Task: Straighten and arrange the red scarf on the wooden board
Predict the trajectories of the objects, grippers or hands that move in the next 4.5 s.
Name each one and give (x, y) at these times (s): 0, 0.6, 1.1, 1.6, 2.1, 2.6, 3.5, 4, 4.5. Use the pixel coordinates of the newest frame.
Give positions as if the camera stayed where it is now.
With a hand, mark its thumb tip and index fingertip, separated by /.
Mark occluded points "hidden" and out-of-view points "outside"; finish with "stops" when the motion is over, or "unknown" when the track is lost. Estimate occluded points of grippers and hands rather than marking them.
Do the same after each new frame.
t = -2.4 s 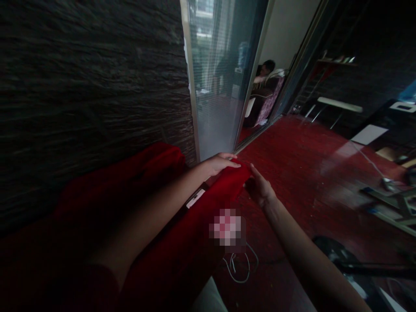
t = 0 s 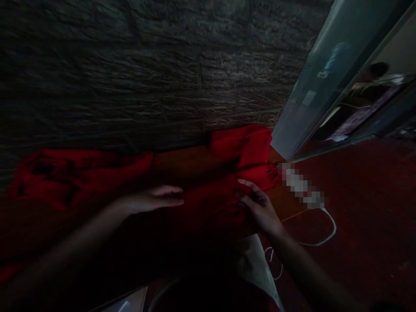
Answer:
long red fringed scarf: (192, 208) (202, 205) (206, 204) (196, 212) (187, 223) (195, 212) (197, 172) (155, 169) (115, 222)
left hand: (182, 200)/(183, 192) (201, 187)/(200, 186) (248, 172)/(246, 174) (221, 189)/(223, 178) (175, 233)/(186, 220) (171, 225)/(180, 197) (167, 151)/(171, 134) (100, 133)/(99, 114) (28, 235)/(13, 211)
right hand: (238, 193)/(240, 180) (276, 188)/(278, 183) (273, 173)/(274, 171) (275, 196)/(275, 185) (250, 199)/(238, 193) (260, 190)/(248, 178) (240, 188)/(234, 170) (239, 178)/(229, 165) (216, 193)/(202, 183)

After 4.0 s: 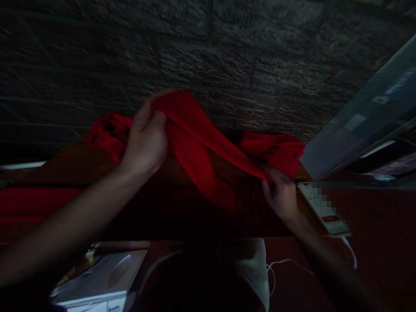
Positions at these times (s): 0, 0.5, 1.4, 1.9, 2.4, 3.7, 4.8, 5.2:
long red fringed scarf: (198, 147) (158, 180) (136, 199) (132, 190) (143, 200) (174, 198) (139, 202) (137, 201)
left hand: (175, 107)/(177, 93) (109, 168)/(104, 148) (83, 201)/(80, 184) (76, 204)/(79, 189) (79, 209)/(87, 187) (158, 212)/(166, 189) (193, 208)/(200, 204) (184, 202)/(197, 195)
right hand: (264, 179)/(257, 165) (237, 186)/(228, 173) (222, 208)/(204, 198) (223, 187)/(205, 176) unknown

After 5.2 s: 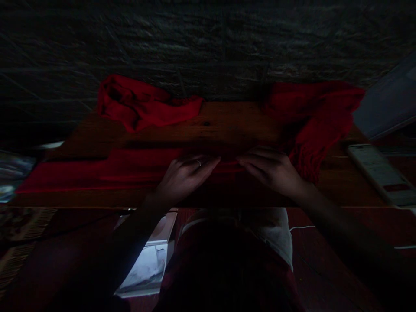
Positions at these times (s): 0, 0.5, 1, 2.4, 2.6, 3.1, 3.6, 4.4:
long red fringed scarf: (156, 168) (154, 168) (167, 164) (160, 168) (158, 167) (158, 166) (155, 167) (153, 167)
left hand: (207, 170)/(220, 162) (201, 169)/(213, 161) (133, 167)/(136, 150) (96, 175)/(94, 163) (99, 172)/(103, 166) (100, 177)/(99, 157) (100, 179)/(98, 165) (100, 177)/(104, 164)
right hand: (245, 167)/(236, 163) (247, 168)/(237, 166) (242, 162)/(233, 155) (246, 160)/(228, 151) (246, 160)/(230, 151) (249, 164)/(233, 160) (243, 168)/(231, 167) (234, 167)/(229, 161)

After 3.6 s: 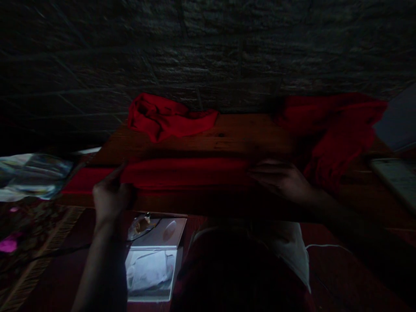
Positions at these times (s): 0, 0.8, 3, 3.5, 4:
long red fringed scarf: (176, 174) (174, 174) (303, 184) (299, 187) (316, 180)
right hand: (258, 178)/(246, 177) (249, 177)/(243, 171) outside outside outside

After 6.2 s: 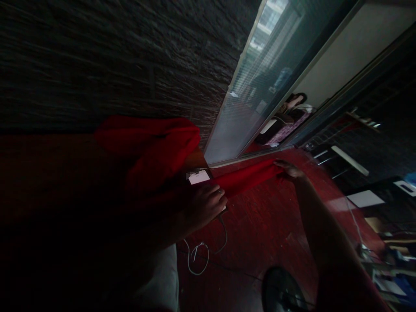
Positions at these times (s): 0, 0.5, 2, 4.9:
long red fringed scarf: (169, 206) (183, 210) (174, 206) (125, 241)
left hand: (221, 204)/(221, 203) (233, 180)/(234, 169) (214, 187)/(215, 187) (90, 247)/(96, 251)
right hand: (274, 164)/(273, 161) (276, 163)/(275, 159) (284, 165)/(284, 162) (228, 185)/(230, 185)

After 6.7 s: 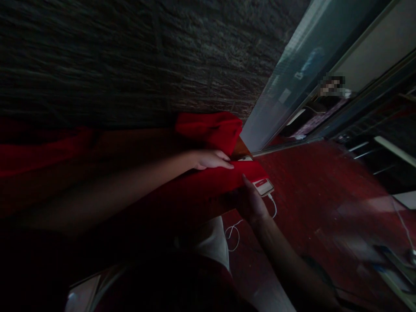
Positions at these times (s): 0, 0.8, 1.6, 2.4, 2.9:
left hand: (235, 170)/(234, 169) (228, 192)/(229, 188) (226, 189)/(227, 189) (223, 194)/(227, 194) (221, 194)/(224, 194)
right hand: (240, 175)/(236, 171) (238, 186)/(240, 186) (239, 187)/(246, 188) (244, 182)/(247, 183) (241, 178)/(246, 179)

